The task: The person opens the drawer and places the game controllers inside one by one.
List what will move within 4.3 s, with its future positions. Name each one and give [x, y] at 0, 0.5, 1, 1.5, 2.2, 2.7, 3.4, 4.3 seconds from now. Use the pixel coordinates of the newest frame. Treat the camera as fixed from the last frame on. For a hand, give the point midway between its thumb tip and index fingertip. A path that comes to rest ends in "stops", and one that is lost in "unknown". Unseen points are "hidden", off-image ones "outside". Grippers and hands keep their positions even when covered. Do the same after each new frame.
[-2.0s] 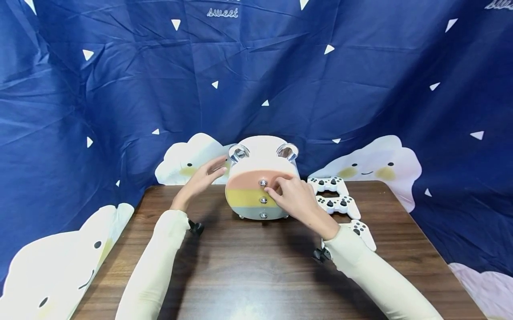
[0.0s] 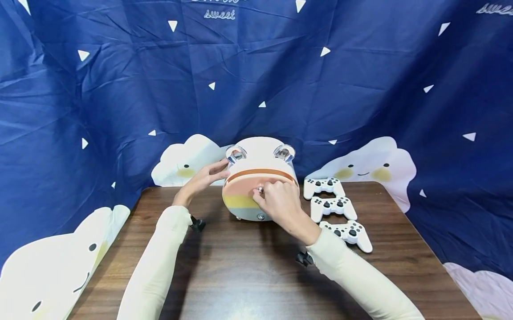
pink drawer: [260, 183] [260, 189] [260, 197] [260, 205] [262, 213] stops
right hand: [268, 195] [268, 202] [267, 207] [269, 214] [271, 224] [270, 228] [272, 230] [322, 212]

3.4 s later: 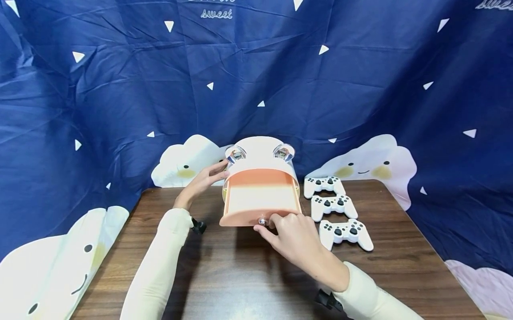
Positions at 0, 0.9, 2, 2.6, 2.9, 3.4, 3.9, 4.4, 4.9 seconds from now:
white game controller: [345, 232] [345, 232] [345, 232] [345, 233] [346, 233] [346, 232] [349, 226] [350, 209] [348, 191]
right hand: [272, 231] [322, 212] [340, 231] [344, 235] [344, 236] [345, 237] [347, 230] [347, 209] [345, 194]

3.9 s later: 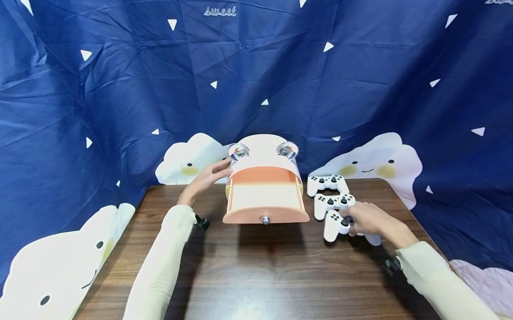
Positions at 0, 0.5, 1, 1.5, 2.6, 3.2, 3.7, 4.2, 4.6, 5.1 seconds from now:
white game controller: [352, 224] [354, 207] [351, 189] [339, 176] [300, 169] [280, 173] [269, 181] [264, 187] stops
right hand: [350, 228] [351, 207] [348, 192] [338, 180] [304, 175] [287, 174] [275, 181] [267, 191] stops

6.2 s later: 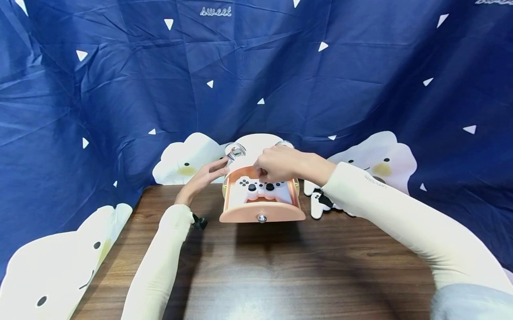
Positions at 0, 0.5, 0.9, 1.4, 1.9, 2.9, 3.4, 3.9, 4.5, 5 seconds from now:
pink drawer: [262, 212] [262, 212] [262, 212] [262, 212] [261, 211] [261, 211] [261, 201] [260, 190] [260, 179] [259, 176]
right hand: [270, 179] [276, 184] [279, 199] [275, 222] [272, 226] [272, 222] [271, 210] [266, 200] [265, 186] [264, 183]

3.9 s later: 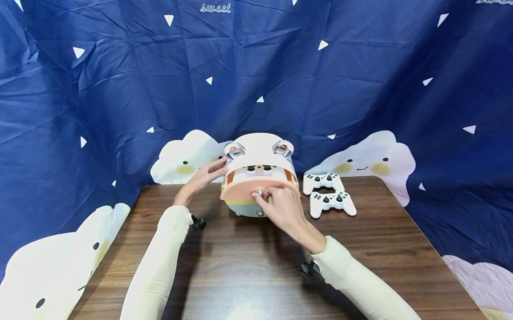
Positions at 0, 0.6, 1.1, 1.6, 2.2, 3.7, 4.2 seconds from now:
pink drawer: [260, 188] [259, 178] stops
right hand: [265, 199] [264, 185] [263, 182] [264, 182] [269, 193] [265, 200] [266, 206]

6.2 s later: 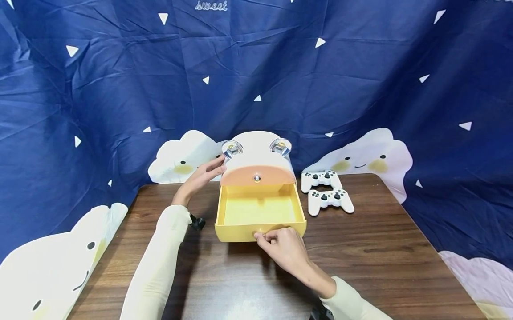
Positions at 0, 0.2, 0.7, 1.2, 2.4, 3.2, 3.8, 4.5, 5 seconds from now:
right hand: [265, 242] [265, 243] [266, 240] [303, 221] [334, 190] [331, 199] stops

